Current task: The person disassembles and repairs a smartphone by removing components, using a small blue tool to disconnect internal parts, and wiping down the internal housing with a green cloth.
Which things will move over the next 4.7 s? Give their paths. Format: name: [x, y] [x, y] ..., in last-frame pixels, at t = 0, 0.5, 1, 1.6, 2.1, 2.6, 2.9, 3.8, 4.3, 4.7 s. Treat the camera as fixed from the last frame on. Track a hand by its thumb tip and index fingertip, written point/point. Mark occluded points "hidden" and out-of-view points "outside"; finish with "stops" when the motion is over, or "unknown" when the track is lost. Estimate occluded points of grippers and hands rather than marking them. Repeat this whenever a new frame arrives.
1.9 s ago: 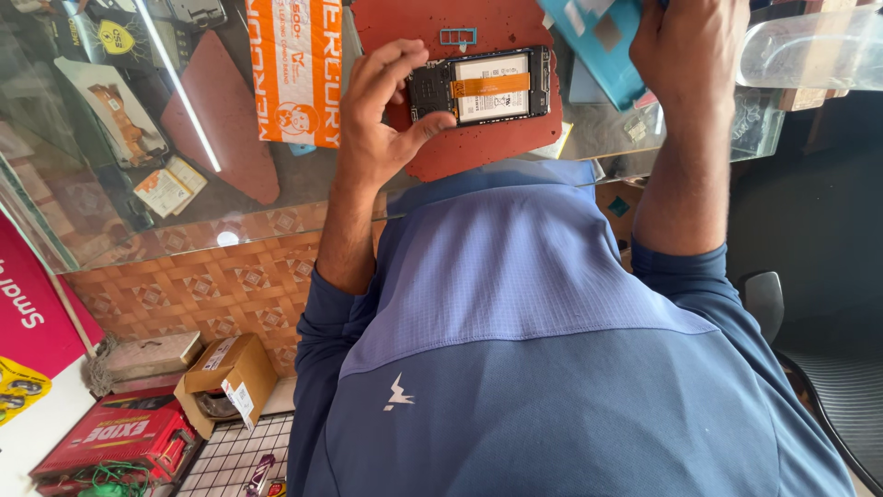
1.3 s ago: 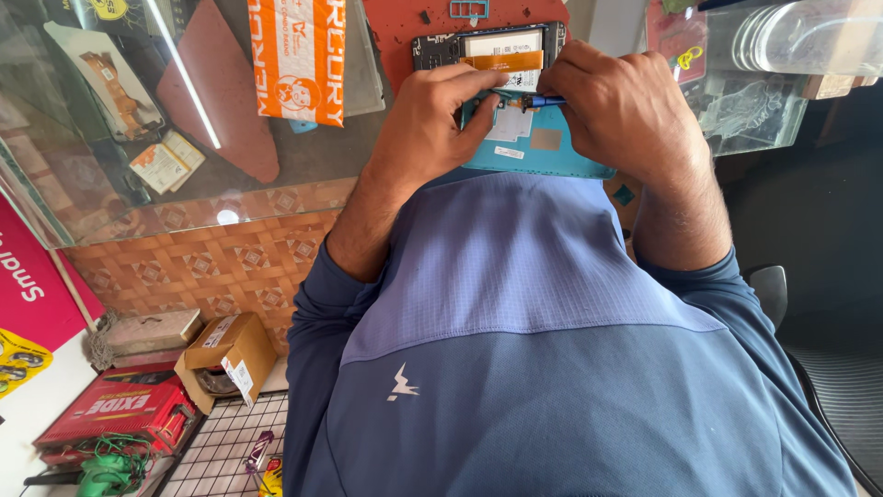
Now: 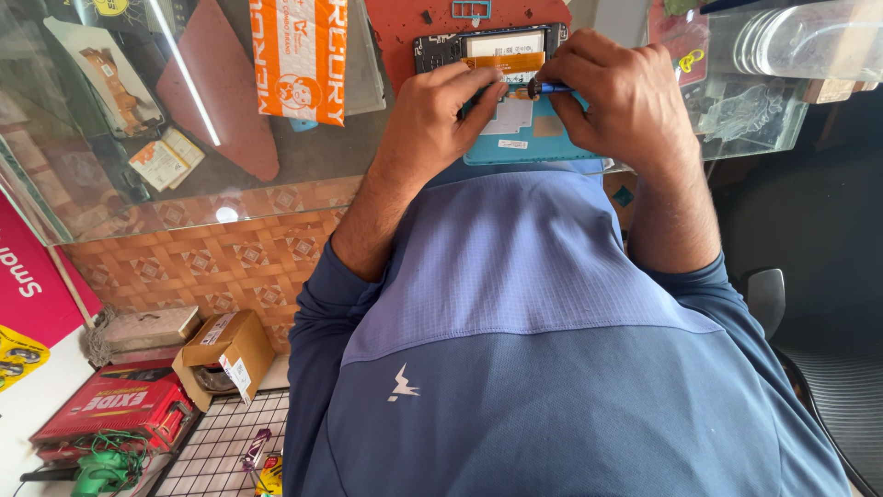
teal phone back cover: [535, 127] [561, 83] [615, 30] [611, 33] [614, 30] [622, 31] stops
small blue pry tool: [552, 88] [594, 48] hidden hidden hidden hidden hidden hidden hidden hidden
green cloth: hidden hidden hidden hidden hidden hidden hidden hidden [679, 225] [592, 107]
left hand: [504, 90]/[498, 76] [466, 66]/[459, 35] [414, 42]/[419, 29] [414, 38]/[411, 30] [453, 120]/[440, 44] [459, 103]/[443, 40] [456, 107]/[441, 45] [458, 107]/[438, 43] [474, 123]/[438, 42] [541, 181]/[535, 82]
right hand: [558, 91]/[557, 81] [613, 54]/[600, 47] outside [677, 1]/[681, 0] outside/[654, 9] [685, 52]/[684, 35] [620, 203]/[609, 200] unknown

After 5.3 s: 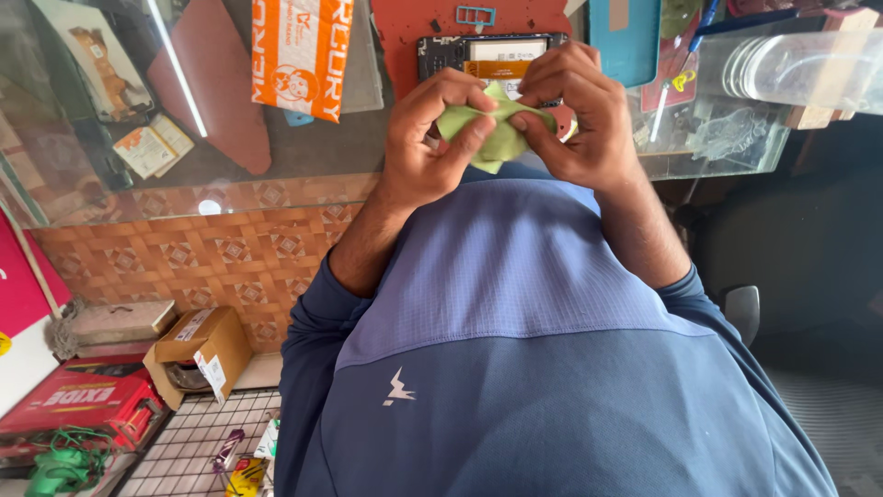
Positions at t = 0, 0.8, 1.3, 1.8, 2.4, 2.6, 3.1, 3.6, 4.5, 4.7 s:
green cloth: [494, 127] [506, 131] [491, 133] [475, 128] [460, 99] stops
left hand: [492, 127]/[488, 105] [473, 126]/[476, 114] [454, 122]/[461, 116] [435, 126]/[435, 115] [433, 105]/[401, 45] stops
right hand: [508, 116]/[525, 101] [492, 133]/[486, 116] [474, 134]/[475, 118] [455, 140]/[450, 113] [445, 96]/[444, 79] [447, 97]/[446, 79] stops

